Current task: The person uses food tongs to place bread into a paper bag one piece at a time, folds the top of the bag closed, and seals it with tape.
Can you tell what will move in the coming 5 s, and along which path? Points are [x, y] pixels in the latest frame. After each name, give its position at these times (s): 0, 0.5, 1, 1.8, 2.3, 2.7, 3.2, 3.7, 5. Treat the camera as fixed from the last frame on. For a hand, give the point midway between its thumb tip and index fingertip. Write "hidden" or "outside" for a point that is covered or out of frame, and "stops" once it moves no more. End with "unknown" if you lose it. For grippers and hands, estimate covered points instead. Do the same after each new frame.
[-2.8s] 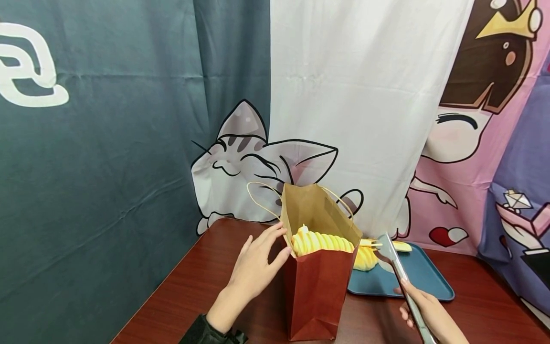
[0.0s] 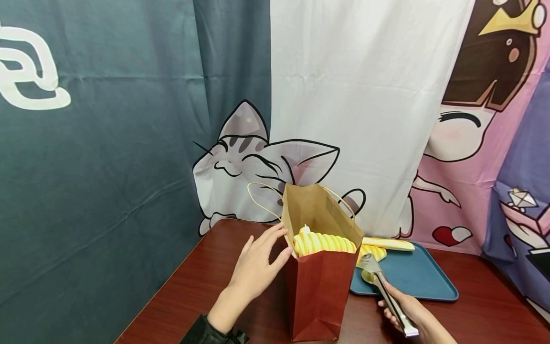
metal food tongs: [388, 295] [390, 298] [396, 301] [411, 291] [415, 284] [412, 274] [412, 256] [402, 241] [367, 243]
yellow croissant: [370, 254] [369, 255] [370, 258] [384, 240] [386, 222] [384, 208] [385, 186] [374, 167] [333, 179]
right hand: [374, 295] [378, 299] [386, 305] [400, 295] [400, 283] [399, 273] [399, 258] [389, 245] [361, 258]

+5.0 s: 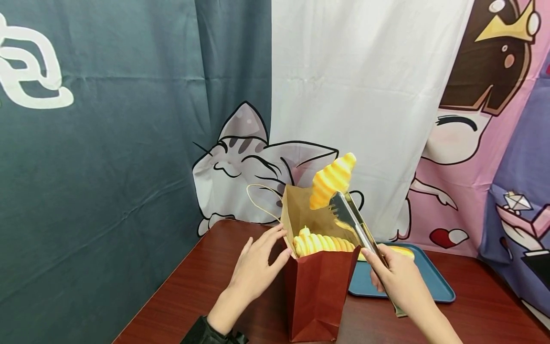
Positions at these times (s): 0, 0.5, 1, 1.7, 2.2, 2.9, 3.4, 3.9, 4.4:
metal food tongs: [366, 244] [369, 247] [391, 249] [407, 280] [396, 286] [379, 276] [379, 279] [392, 279] [402, 273]
yellow croissant: [333, 181] [310, 213] stops
long baguette bread: [389, 252] [389, 252] [389, 252] [389, 252] [389, 252] [389, 252] [381, 246] [382, 239] [384, 224]
right hand: [360, 259] [360, 261] [380, 260] [394, 279] [386, 286] [369, 275] [369, 278] [380, 279] [389, 272]

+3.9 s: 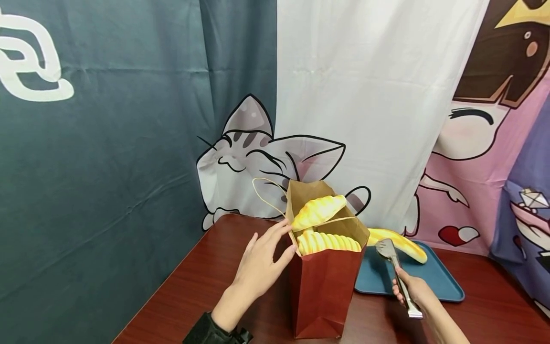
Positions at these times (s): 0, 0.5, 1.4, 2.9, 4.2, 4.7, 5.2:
metal food tongs: [399, 277] [410, 271] [407, 242] [363, 206] [365, 215] [388, 229] [354, 214]
long baguette bread: [393, 240] [395, 225] [398, 180] [317, 200] [303, 166] [317, 211] [310, 208]
right hand: [387, 277] [396, 270] [395, 250] [363, 214] [360, 220] [380, 238] [361, 234]

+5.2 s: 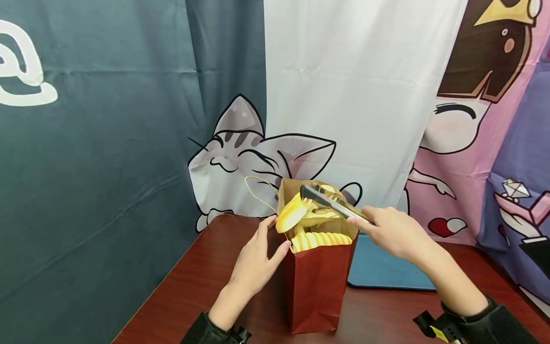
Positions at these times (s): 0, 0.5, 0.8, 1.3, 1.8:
metal food tongs: [345, 209] [352, 217] [393, 222] [400, 231] [402, 265]
left hand: [276, 229] [275, 227] [276, 230] [276, 231] [267, 242]
right hand: [352, 229] [356, 233] [389, 234] [394, 247] [404, 280]

